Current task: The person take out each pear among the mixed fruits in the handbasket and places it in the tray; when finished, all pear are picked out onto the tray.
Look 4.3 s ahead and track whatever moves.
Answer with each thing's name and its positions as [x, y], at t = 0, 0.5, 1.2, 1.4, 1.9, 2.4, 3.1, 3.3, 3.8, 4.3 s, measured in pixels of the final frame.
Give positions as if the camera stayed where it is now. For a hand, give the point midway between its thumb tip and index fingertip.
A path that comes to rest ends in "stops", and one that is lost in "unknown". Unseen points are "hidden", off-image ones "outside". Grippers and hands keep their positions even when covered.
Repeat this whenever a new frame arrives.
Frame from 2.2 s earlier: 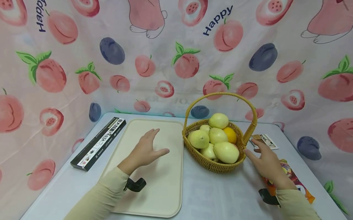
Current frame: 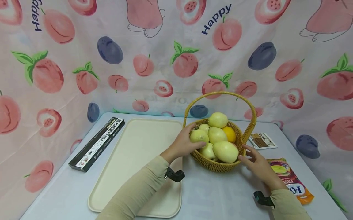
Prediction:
pale yellow pear: [199, 138] [201, 138] [201, 138] [200, 138] [198, 138] [193, 139] [174, 142] [167, 142] [154, 141] [147, 138]
left hand: [202, 131] [204, 132] [204, 136] [204, 136] [203, 136] [197, 136] [179, 139] [172, 140] [157, 138] [151, 135]

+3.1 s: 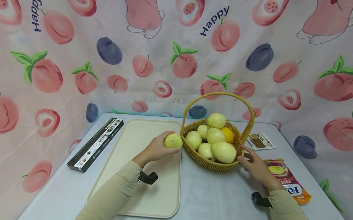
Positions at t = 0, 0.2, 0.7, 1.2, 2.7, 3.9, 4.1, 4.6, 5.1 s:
pale yellow pear: [173, 142] [166, 142] [153, 141] [146, 138] [137, 126] [135, 124] [135, 123] stops
left hand: [178, 140] [171, 140] [156, 139] [150, 136] [139, 121] [136, 122] [135, 122] [135, 122] [132, 120]

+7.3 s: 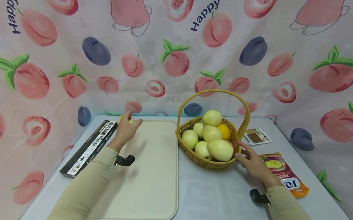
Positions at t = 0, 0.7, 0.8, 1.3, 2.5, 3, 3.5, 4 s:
left hand: [139, 115] [181, 136] [183, 136] [206, 142] [217, 145] [221, 148] stops

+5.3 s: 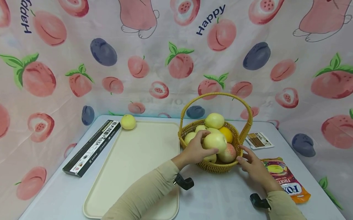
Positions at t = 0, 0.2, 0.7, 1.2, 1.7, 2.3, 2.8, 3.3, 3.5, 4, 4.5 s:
large oblong pale yellow pear: [215, 143] [212, 141] [205, 141] [198, 142] [191, 141] [175, 136] [160, 132] [154, 129] [153, 127] [151, 126] [150, 126]
left hand: [214, 140] [213, 138] [208, 137] [201, 138] [194, 136] [178, 131] [164, 128] [158, 125] [157, 124] [154, 122] [152, 122]

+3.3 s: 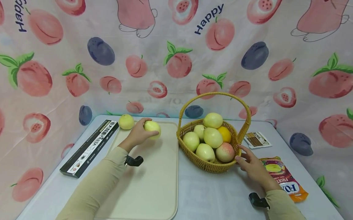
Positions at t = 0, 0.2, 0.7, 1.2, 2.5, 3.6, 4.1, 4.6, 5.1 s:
large oblong pale yellow pear: [152, 129] [151, 127] [149, 126] [148, 126] [149, 123] [151, 122] [156, 122] stops
left hand: [156, 125] [156, 124] [152, 122] [151, 122] [150, 118] [151, 118] [155, 118] [155, 117] [162, 123]

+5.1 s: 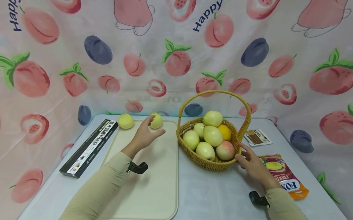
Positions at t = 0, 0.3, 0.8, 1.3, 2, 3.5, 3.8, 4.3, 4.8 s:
left hand: [161, 122] [172, 129] [190, 136] [199, 139] [204, 137] [201, 128] [204, 132] [203, 133] [204, 135]

